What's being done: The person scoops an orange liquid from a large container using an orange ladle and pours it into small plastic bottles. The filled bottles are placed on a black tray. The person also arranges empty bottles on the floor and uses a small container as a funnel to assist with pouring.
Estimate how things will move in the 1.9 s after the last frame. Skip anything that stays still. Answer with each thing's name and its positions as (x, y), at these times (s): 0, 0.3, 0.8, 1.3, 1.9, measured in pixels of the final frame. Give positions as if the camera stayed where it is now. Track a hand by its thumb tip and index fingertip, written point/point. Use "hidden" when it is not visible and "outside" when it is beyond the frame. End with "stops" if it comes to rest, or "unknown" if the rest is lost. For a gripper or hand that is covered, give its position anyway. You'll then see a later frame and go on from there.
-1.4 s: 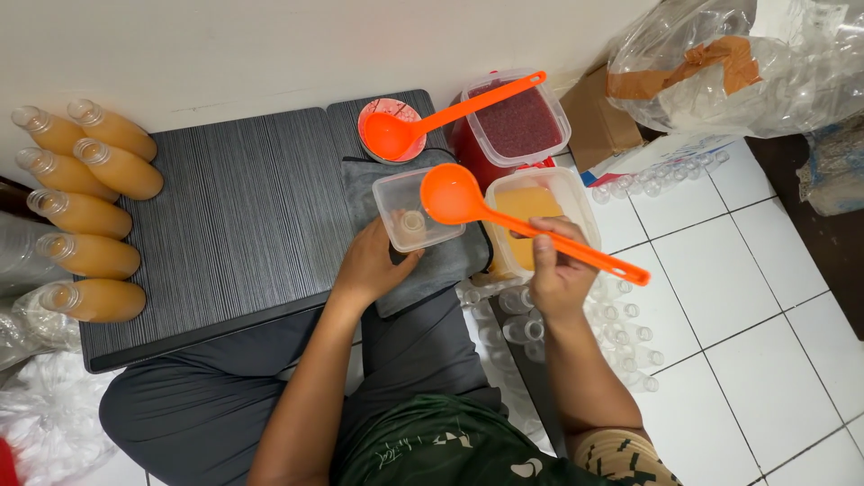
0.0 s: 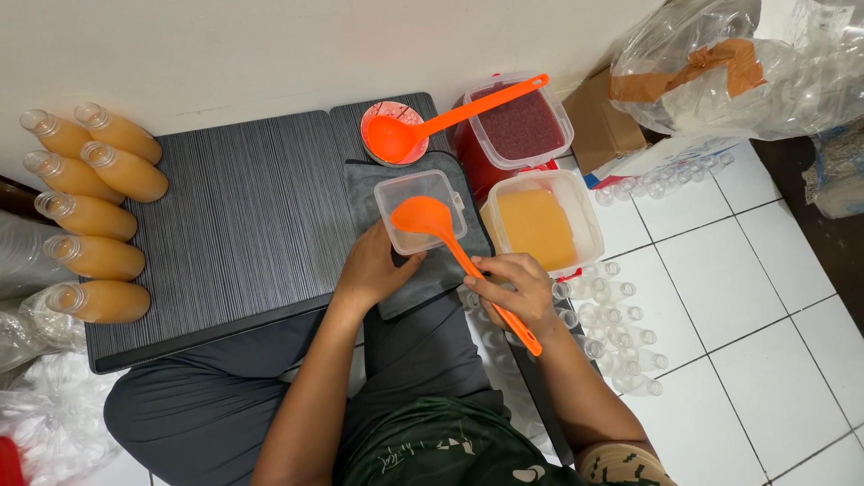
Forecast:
orange plastic ladle: (463, 261) (486, 249) (568, 228) (552, 233) (546, 237)
right hand: (481, 286)/(464, 284) (501, 277)/(493, 273) (580, 241)/(578, 229) (551, 239)/(550, 232) (548, 242)/(549, 237)

